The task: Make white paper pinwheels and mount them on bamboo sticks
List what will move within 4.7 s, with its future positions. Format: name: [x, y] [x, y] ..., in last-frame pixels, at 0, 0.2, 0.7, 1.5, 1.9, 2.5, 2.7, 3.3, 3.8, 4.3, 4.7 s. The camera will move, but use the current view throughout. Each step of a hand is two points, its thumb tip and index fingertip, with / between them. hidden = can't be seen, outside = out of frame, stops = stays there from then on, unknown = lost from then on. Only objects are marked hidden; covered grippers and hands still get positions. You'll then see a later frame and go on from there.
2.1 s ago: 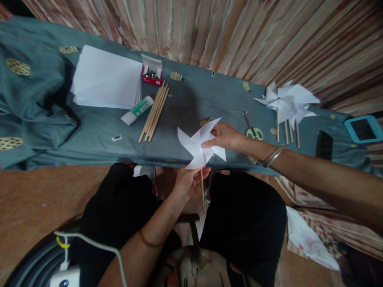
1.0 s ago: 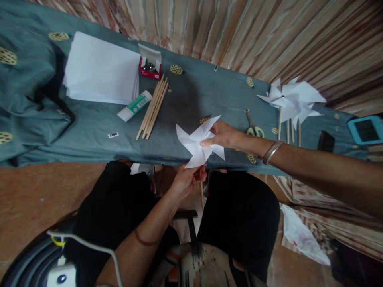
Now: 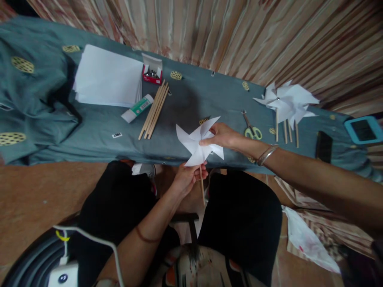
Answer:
white paper pinwheel on a bamboo stick: [199, 143] [201, 142] [209, 120] [233, 93] [226, 83] [238, 79] [242, 86] [245, 85] [247, 85] [244, 89] [246, 93]
left hand: [207, 162]/[206, 163] [203, 163]/[206, 163] [217, 146]/[214, 148] [236, 118]/[229, 116] [230, 110]/[225, 111] [230, 122]/[226, 118] [232, 127]/[228, 123] [229, 127]/[227, 122] [230, 127]/[228, 122] [225, 127]/[224, 125] [228, 128]/[225, 124]
right hand: [197, 146]/[201, 139] [200, 147]/[205, 140] [247, 124]/[245, 120] [255, 111]/[250, 111] [213, 139]/[210, 144] [240, 117]/[232, 122] [259, 106]/[257, 100] [254, 109]/[248, 107] [251, 113]/[243, 112] [273, 111]/[277, 100] [266, 112]/[269, 105]

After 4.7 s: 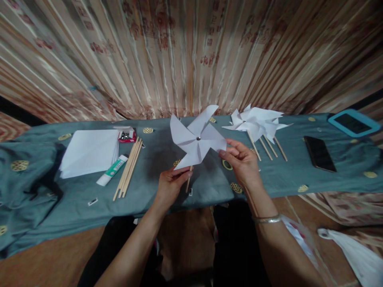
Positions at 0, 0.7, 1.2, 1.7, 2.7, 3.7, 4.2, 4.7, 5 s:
left hand: [193, 173]/[192, 167] [192, 173]/[193, 170] [192, 173]/[191, 168] [192, 172]/[191, 169] [198, 173]/[196, 168] [200, 173]/[198, 168] [201, 174]/[200, 169] [203, 177]/[201, 172] [200, 172]/[197, 168]
right hand: [219, 152]/[223, 142] [226, 148]/[229, 143] [213, 152]/[217, 142] [188, 174]/[189, 162] [225, 149]/[223, 144] [206, 162]/[211, 154] [204, 161]/[208, 153] [233, 148]/[238, 133] [217, 159]/[215, 148]

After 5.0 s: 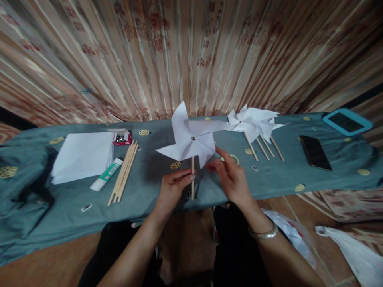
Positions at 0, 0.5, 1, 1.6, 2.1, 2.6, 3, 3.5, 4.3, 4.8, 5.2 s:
white paper pinwheel on a bamboo stick: [194, 139] [188, 133] [235, 115] [231, 124] [227, 126] stops
square sheet of white paper: [84, 155] [84, 155] [84, 155] [84, 155] [84, 155] [84, 155] [84, 155] [86, 160] [133, 133] [170, 179] [180, 180]
left hand: [197, 175]/[194, 171] [196, 172]/[192, 165] [191, 174]/[188, 166] [189, 176]/[188, 169] [179, 178]/[180, 170] [145, 183]/[123, 159] [131, 186]/[106, 163] unknown
right hand: [214, 161]/[211, 150] [197, 178]/[199, 172] [241, 148]/[243, 147] [239, 151]/[242, 149] [197, 157]/[197, 157] unknown

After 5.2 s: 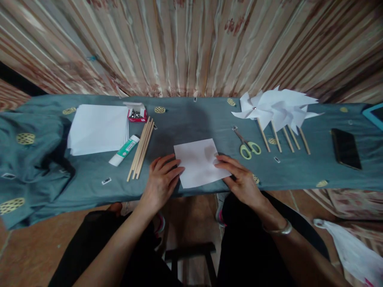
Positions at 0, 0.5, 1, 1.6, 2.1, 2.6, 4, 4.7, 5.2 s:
square sheet of white paper: [199, 163] [190, 159] [182, 155] [179, 154] [186, 155] [184, 157] [181, 157] [183, 156] [184, 155]
left hand: [177, 173]/[185, 170] [189, 185]/[188, 172] [174, 169]/[166, 149] [189, 182]/[187, 164] [187, 187]/[186, 168] [167, 187]/[171, 173] [174, 167]/[177, 156] [183, 167]/[181, 153] [184, 168]/[180, 153]
right hand: [224, 174]/[213, 169] [206, 173]/[199, 166] [194, 153]/[191, 142] [192, 154]/[186, 149] [202, 158]/[204, 144] [213, 151]/[213, 141] [198, 153]/[195, 153] [198, 152]/[195, 153] [206, 154]/[203, 148]

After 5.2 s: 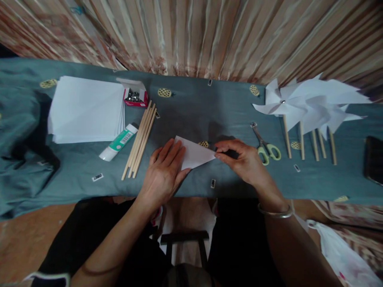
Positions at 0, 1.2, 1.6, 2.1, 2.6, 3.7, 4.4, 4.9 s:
square sheet of white paper: [190, 155] [192, 154] [192, 154] [191, 154] [192, 154] [183, 158] [187, 162] [203, 169]
left hand: [189, 169]/[185, 150] [188, 168]/[185, 150] [188, 168]/[188, 149] [188, 168]/[186, 149] [189, 169]/[187, 148] [164, 181]/[164, 161] [165, 179]/[174, 161] [174, 185]/[186, 163]
right hand: [216, 155]/[214, 147] [200, 165]/[220, 129] [200, 160]/[220, 128] [218, 151]/[232, 128] [194, 162]/[217, 131] [205, 160]/[208, 139] [194, 165]/[198, 137] [196, 180]/[215, 140]

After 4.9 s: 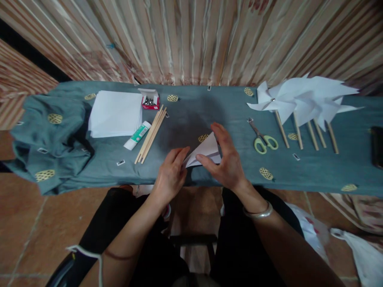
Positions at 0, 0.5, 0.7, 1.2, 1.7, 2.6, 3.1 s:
square sheet of white paper: [203, 151] [199, 148] [200, 148] [206, 150] [207, 153] [214, 160] [215, 156]
left hand: [181, 168]/[190, 149] [204, 168]/[198, 151] [205, 167]/[200, 146] [196, 158]/[194, 138] unknown
right hand: [197, 157]/[211, 126] [203, 154]/[211, 128] [200, 157]/[209, 130] [209, 154]/[211, 132] [208, 180]/[204, 161] [227, 179]/[219, 176] [227, 158]/[226, 150]

